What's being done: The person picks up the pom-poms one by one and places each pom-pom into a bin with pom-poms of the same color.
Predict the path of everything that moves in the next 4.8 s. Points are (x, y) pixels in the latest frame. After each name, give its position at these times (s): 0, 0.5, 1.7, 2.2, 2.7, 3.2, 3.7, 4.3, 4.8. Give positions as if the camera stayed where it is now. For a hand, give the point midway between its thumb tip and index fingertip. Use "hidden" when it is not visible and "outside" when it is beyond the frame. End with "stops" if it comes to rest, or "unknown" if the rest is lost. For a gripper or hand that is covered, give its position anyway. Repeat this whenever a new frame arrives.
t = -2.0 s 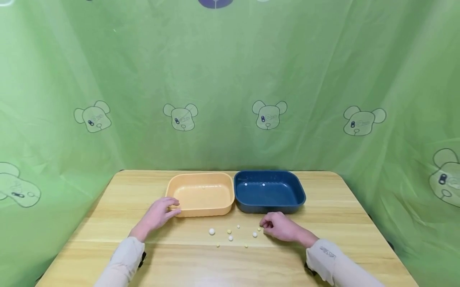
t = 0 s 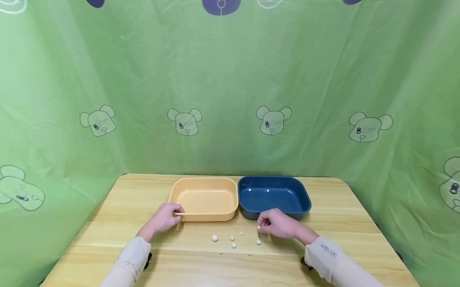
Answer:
small yellow pom-pom: (259, 227) (244, 216) (225, 202) (224, 198) (224, 195) (224, 193) (224, 192) stops
right hand: (269, 227) (254, 216) (236, 202) (236, 198) (236, 195) (237, 194) (236, 192) stops

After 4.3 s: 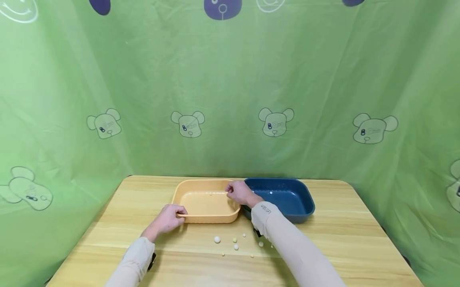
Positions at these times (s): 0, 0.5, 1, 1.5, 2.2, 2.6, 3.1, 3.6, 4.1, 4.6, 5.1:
right hand: (239, 192) (239, 191) (239, 191) (239, 192) (249, 197) (256, 214) (262, 242) (268, 254) (266, 254) stops

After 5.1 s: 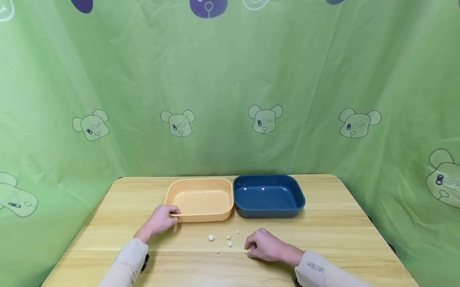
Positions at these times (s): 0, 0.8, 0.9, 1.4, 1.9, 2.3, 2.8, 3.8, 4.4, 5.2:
small yellow pom-pom: (246, 251) (245, 252) (245, 252) (245, 250) (242, 240) (240, 228) (237, 214) (225, 199) (224, 195) (220, 192)
right hand: (257, 251) (257, 251) (258, 251) (257, 249) (254, 238) (252, 229) (248, 214) (237, 199) (234, 195) (231, 192)

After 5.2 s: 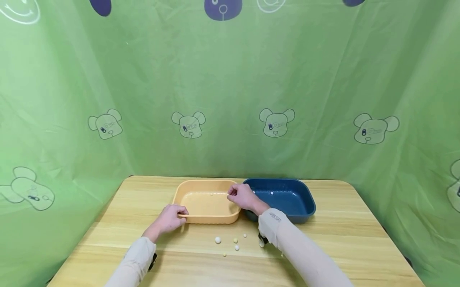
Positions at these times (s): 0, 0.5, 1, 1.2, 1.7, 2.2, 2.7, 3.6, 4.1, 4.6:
right hand: (239, 195) (239, 194) (239, 193) (239, 193) (238, 193) (238, 192) (238, 192) (239, 198) (247, 220) (249, 235)

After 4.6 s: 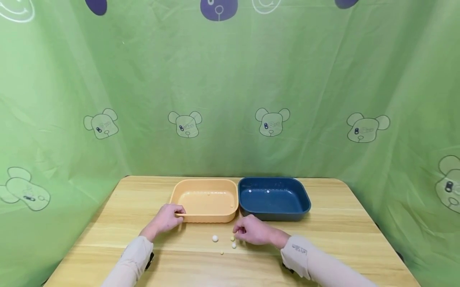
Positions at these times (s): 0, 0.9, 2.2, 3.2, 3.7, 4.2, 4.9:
larger yellow pom-pom: (232, 238) (232, 238) (233, 236) (233, 230) (231, 228) (229, 224) (229, 215)
right hand: (246, 233) (243, 237) (244, 236) (242, 229) (241, 228) (239, 224) (239, 216)

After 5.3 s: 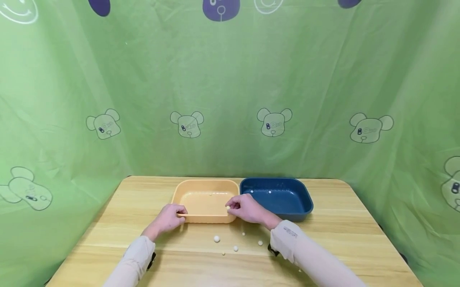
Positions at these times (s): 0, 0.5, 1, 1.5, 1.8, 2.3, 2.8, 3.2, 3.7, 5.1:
larger yellow pom-pom: (228, 207) (226, 204) (226, 202) (226, 198) (227, 195) (227, 193) (228, 191) (227, 190) (227, 189) (212, 196)
right hand: (238, 208) (236, 204) (236, 203) (237, 198) (238, 195) (238, 193) (238, 191) (239, 191) (239, 189) (239, 187)

